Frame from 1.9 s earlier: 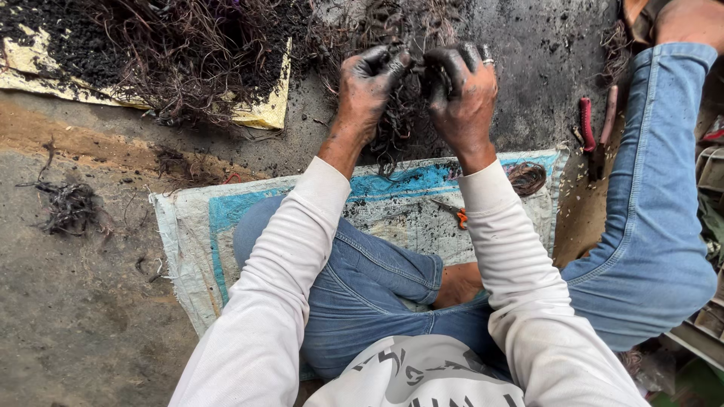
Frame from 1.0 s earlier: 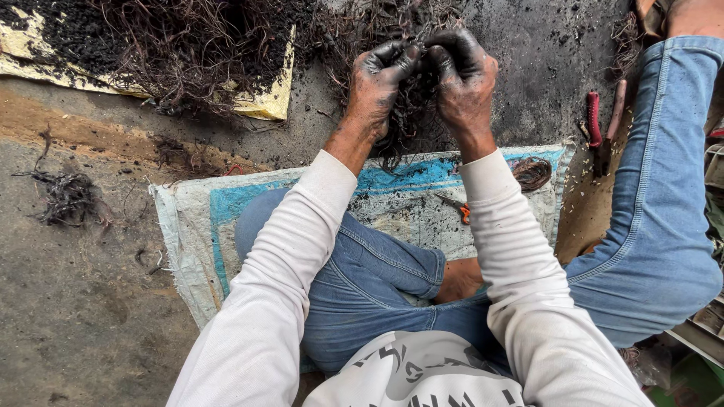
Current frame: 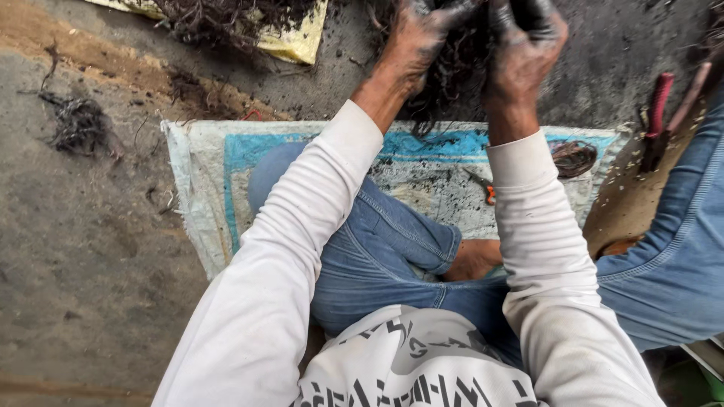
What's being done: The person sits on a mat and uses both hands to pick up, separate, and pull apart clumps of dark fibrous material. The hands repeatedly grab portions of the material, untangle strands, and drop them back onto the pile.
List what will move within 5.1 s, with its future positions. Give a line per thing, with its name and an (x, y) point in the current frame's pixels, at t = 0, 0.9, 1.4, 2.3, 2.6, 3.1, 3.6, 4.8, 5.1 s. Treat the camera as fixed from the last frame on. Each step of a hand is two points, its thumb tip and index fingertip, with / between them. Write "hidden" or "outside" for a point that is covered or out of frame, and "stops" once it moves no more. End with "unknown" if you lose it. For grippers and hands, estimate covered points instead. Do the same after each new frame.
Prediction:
large tangle of dark burnt wires: (450, 62) (454, 60) (459, 60) (459, 58) (458, 56) (457, 63) (486, 61) (501, 98) (500, 80)
left hand: outside outside outside outside outside outside outside (543, 32)/(504, 17) (524, 6)/outside
right hand: outside outside (496, 18)/outside (475, 22)/outside outside outside outside (551, 37)/(558, 22) (580, 6)/outside

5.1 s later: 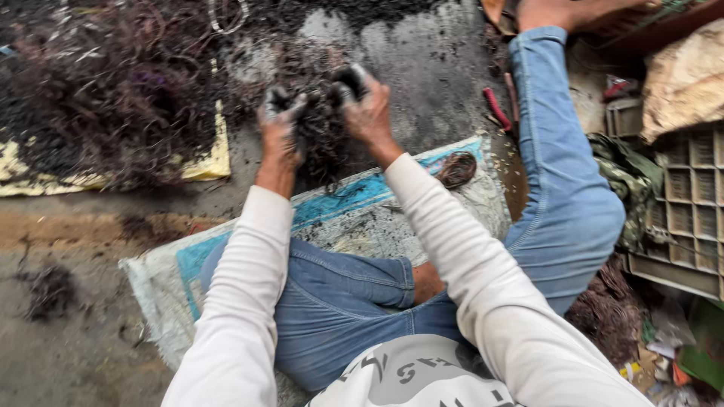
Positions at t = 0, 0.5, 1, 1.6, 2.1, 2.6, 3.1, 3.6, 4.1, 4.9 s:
large tangle of dark burnt wires: (320, 127) (317, 132) (313, 140) (317, 135) (317, 139) (312, 143) (319, 143) (324, 143) stops
left hand: (308, 85)/(284, 84) (306, 95)/(290, 88) (304, 92)/(279, 94) (301, 90)/(282, 98) (305, 107)/(299, 91) (293, 112)/(302, 99) (309, 107)/(312, 96) (318, 106)/(315, 109) (317, 103)/(318, 102) (313, 108)/(307, 90)
right hand: (333, 74)/(329, 70) (329, 107)/(330, 93) (318, 109)/(318, 103) (350, 90)/(358, 67) (329, 113)/(321, 99) (327, 112)/(311, 104) (326, 100)/(320, 92) (327, 110)/(321, 101) (334, 93)/(329, 89) (329, 109)/(310, 89)

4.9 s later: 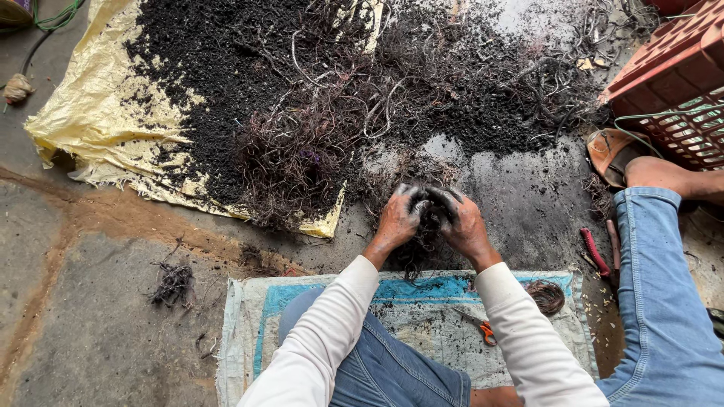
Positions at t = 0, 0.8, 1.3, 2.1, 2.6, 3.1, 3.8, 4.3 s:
left hand: (422, 205)/(421, 191) (428, 200)/(432, 201) (427, 203)/(429, 188) (429, 196)/(431, 199) (427, 193)/(428, 198) (432, 195)/(429, 194) (424, 197)/(421, 193) (421, 199)/(425, 199)
right hand: (438, 209)/(428, 190) (439, 199)/(436, 191) (440, 192)/(445, 180) (431, 196)/(430, 194) (446, 188)/(452, 176) (435, 194)/(434, 191) (429, 195)/(426, 190) (451, 177)/(454, 166)

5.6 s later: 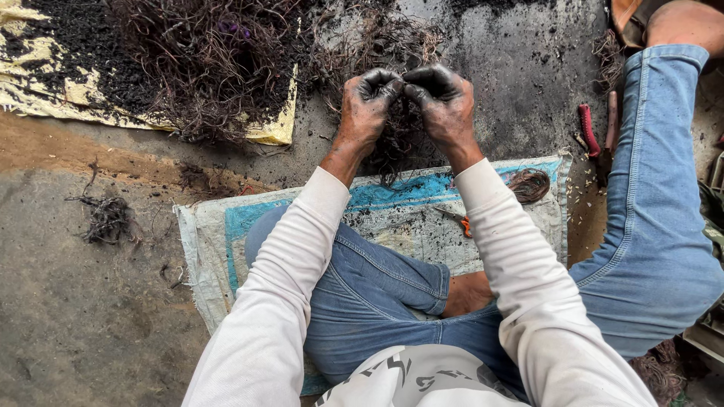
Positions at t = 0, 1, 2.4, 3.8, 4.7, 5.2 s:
left hand: (404, 83)/(406, 81) (396, 79)/(395, 79) (404, 82)/(405, 72) (408, 79)/(412, 67) (404, 86)/(405, 84) (392, 65)/(407, 66)
right hand: (402, 87)/(405, 77) (397, 83)/(396, 75) (404, 84)/(417, 74) (405, 85)/(404, 62) (455, 35)/(459, 32) (409, 90)/(414, 79)

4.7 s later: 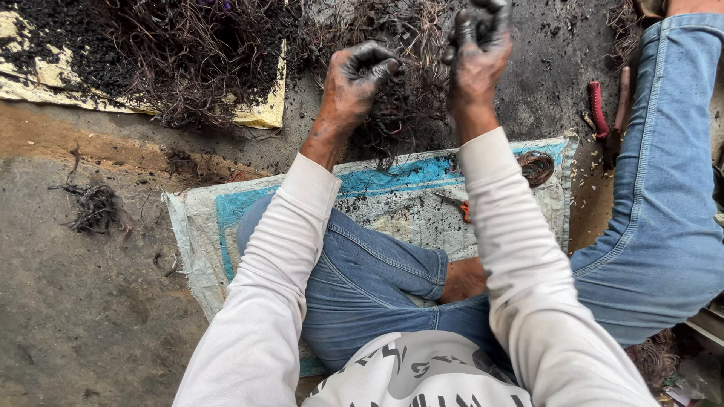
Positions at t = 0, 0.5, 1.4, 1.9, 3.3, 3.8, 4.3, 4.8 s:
large tangle of dark burnt wires: (398, 104) (390, 101) (399, 74) (422, 80) (422, 60) (402, 51) (379, 58) (379, 58)
small clump of dark burnt wires: hidden hidden hidden hidden hidden (442, 114) (440, 108) (426, 116)
left hand: (400, 66)/(401, 64) (386, 43)/(403, 43) (428, 120)/(433, 55) (400, 69)/(392, 40) (401, 55)/(405, 7) (427, 90)/(412, 57) (422, 87)/(433, 84) (433, 94)/(435, 92)
right hand: (457, 7)/(462, 3) (405, 71)/(411, 58) (433, 62)/(432, 68) (448, 85)/(458, 89) (452, 25)/outside (484, 74)/(492, 66) (461, 87)/(454, 72) (431, 95)/(443, 84)

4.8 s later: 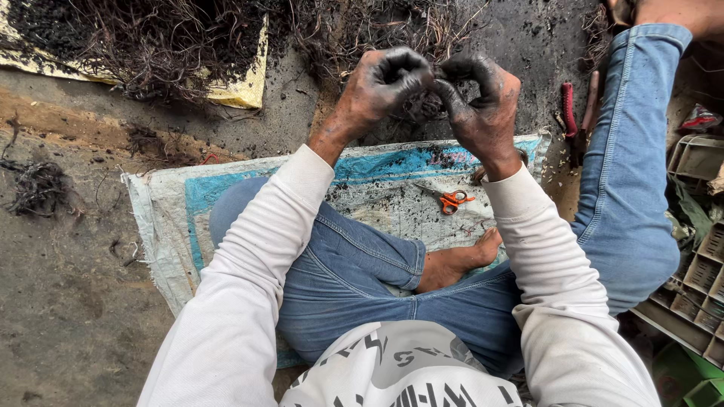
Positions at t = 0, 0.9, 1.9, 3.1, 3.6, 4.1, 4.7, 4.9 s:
small clump of dark burnt wires: (422, 102) (421, 106) (470, 102) (503, 102) (486, 89) (478, 86) (462, 89) (471, 84)
left hand: (429, 80)/(431, 78) (426, 87)/(427, 84) (462, 98)/(455, 89) (494, 74)/(492, 69) (487, 71)/(488, 65) (480, 56)/(476, 46) (473, 53)/(466, 37) (479, 64)/(487, 41)
right hand: (428, 81)/(441, 70) (436, 75)/(443, 68) (491, 92)/(492, 86) (531, 90)/(541, 88) (515, 73)/(512, 63) (507, 66)/(508, 67) (483, 76)/(485, 62) (506, 63)/(503, 66)

